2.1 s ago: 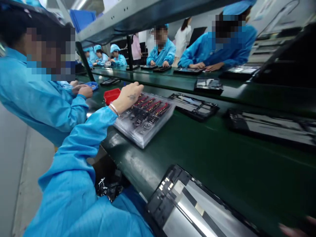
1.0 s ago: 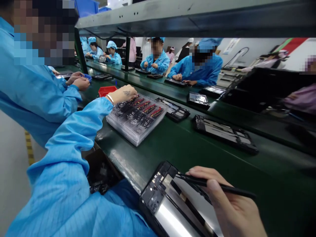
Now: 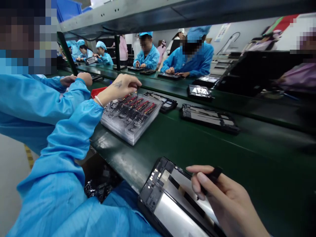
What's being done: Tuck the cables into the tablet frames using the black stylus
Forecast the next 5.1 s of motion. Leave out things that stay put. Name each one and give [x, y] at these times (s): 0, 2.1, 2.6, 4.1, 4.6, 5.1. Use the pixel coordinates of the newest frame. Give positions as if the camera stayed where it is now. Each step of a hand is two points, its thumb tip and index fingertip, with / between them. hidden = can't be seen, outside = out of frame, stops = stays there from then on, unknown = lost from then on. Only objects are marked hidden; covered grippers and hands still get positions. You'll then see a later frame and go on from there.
black stylus tweezers: [210, 181] [201, 195] [216, 192] hidden hidden hidden
thin black flex cable: hidden [181, 189] [188, 187] hidden hidden hidden
left hand: [136, 90]/[141, 86] [98, 165]/[93, 170] [202, 172]/[197, 181] [118, 148]/[120, 147] [99, 153]/[102, 151] [117, 160]/[121, 154]
right hand: [199, 174]/[188, 172] [180, 192]/[180, 195] [196, 181]/[189, 179] unknown

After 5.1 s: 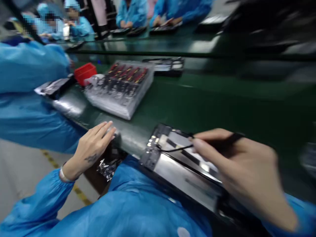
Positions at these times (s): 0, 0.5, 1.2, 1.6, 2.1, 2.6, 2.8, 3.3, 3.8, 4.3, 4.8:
black stylus tweezers: hidden [255, 127] [261, 148] [251, 169] [249, 163] [250, 163] [250, 163] [250, 163] [262, 164] [258, 169] [253, 170]
thin black flex cable: hidden [226, 114] [217, 127] [214, 151] [216, 147] [216, 149] [215, 149] [218, 150] [223, 151] [221, 150] [220, 150]
left hand: [115, 136]/[118, 130] [197, 123]/[188, 127] [188, 128]/[195, 123] [181, 131]/[186, 130] [191, 144]/[196, 141] [185, 143]/[193, 146] [184, 143]/[191, 145] [194, 150]/[201, 145] [195, 147]/[200, 145] [190, 146]/[205, 142] [188, 144]/[206, 143]

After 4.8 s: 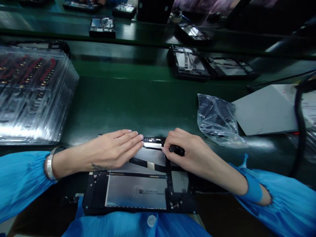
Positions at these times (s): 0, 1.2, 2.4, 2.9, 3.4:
black tablet frame with silver panel: [141, 176] [141, 176] [139, 176] [189, 184] [192, 158]
black stylus tweezers: [176, 150] [168, 147] outside [216, 210] [271, 181]
thin black flex cable: [153, 147] [152, 147] [151, 140] stops
left hand: [130, 152]/[143, 143] [133, 150]/[148, 144] [150, 136]/[142, 134] [153, 128]/[149, 125] [146, 150]/[128, 149]
right hand: [167, 148]/[167, 153] [163, 144]/[166, 147] [146, 221]/[130, 221] [214, 187]/[211, 174] [221, 164]/[226, 127]

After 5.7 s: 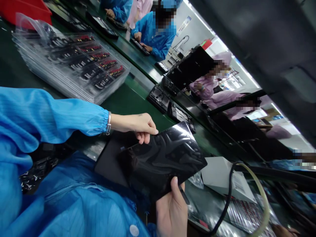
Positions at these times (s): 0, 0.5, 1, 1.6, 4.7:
black tablet frame with silver panel: [160, 161] [161, 162] [149, 161] [136, 160] [125, 152]
black stylus tweezers: hidden [183, 194] [168, 189] [148, 183] [214, 186]

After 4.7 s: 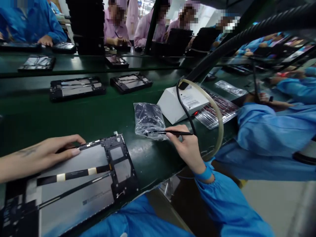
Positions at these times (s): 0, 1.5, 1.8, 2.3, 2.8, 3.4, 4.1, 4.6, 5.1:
black stylus tweezers: [173, 132] [166, 136] [166, 136] [164, 137] [253, 172] outside outside outside [150, 158]
tiny black component: hidden hidden hidden [148, 135] [209, 156] outside [301, 165] hidden hidden
right hand: [168, 133]/[165, 131] [160, 136]/[157, 134] [160, 136]/[158, 135] [157, 137]/[155, 135] [223, 163]/[222, 160] outside outside outside/[299, 191] [137, 169]/[132, 159]

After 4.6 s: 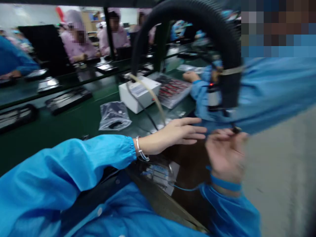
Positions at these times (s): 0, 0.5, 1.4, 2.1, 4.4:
black stylus tweezers: [235, 130] [73, 140] [59, 151] [58, 151] [14, 181]
left hand: [196, 127]/[202, 119] [47, 167]/[54, 163] [44, 181]/[54, 174] [45, 180]/[55, 174] outside
right hand: [242, 133]/[225, 138] [65, 149]/[72, 147] [52, 157]/[59, 158] [51, 158]/[58, 159] outside/[22, 176]

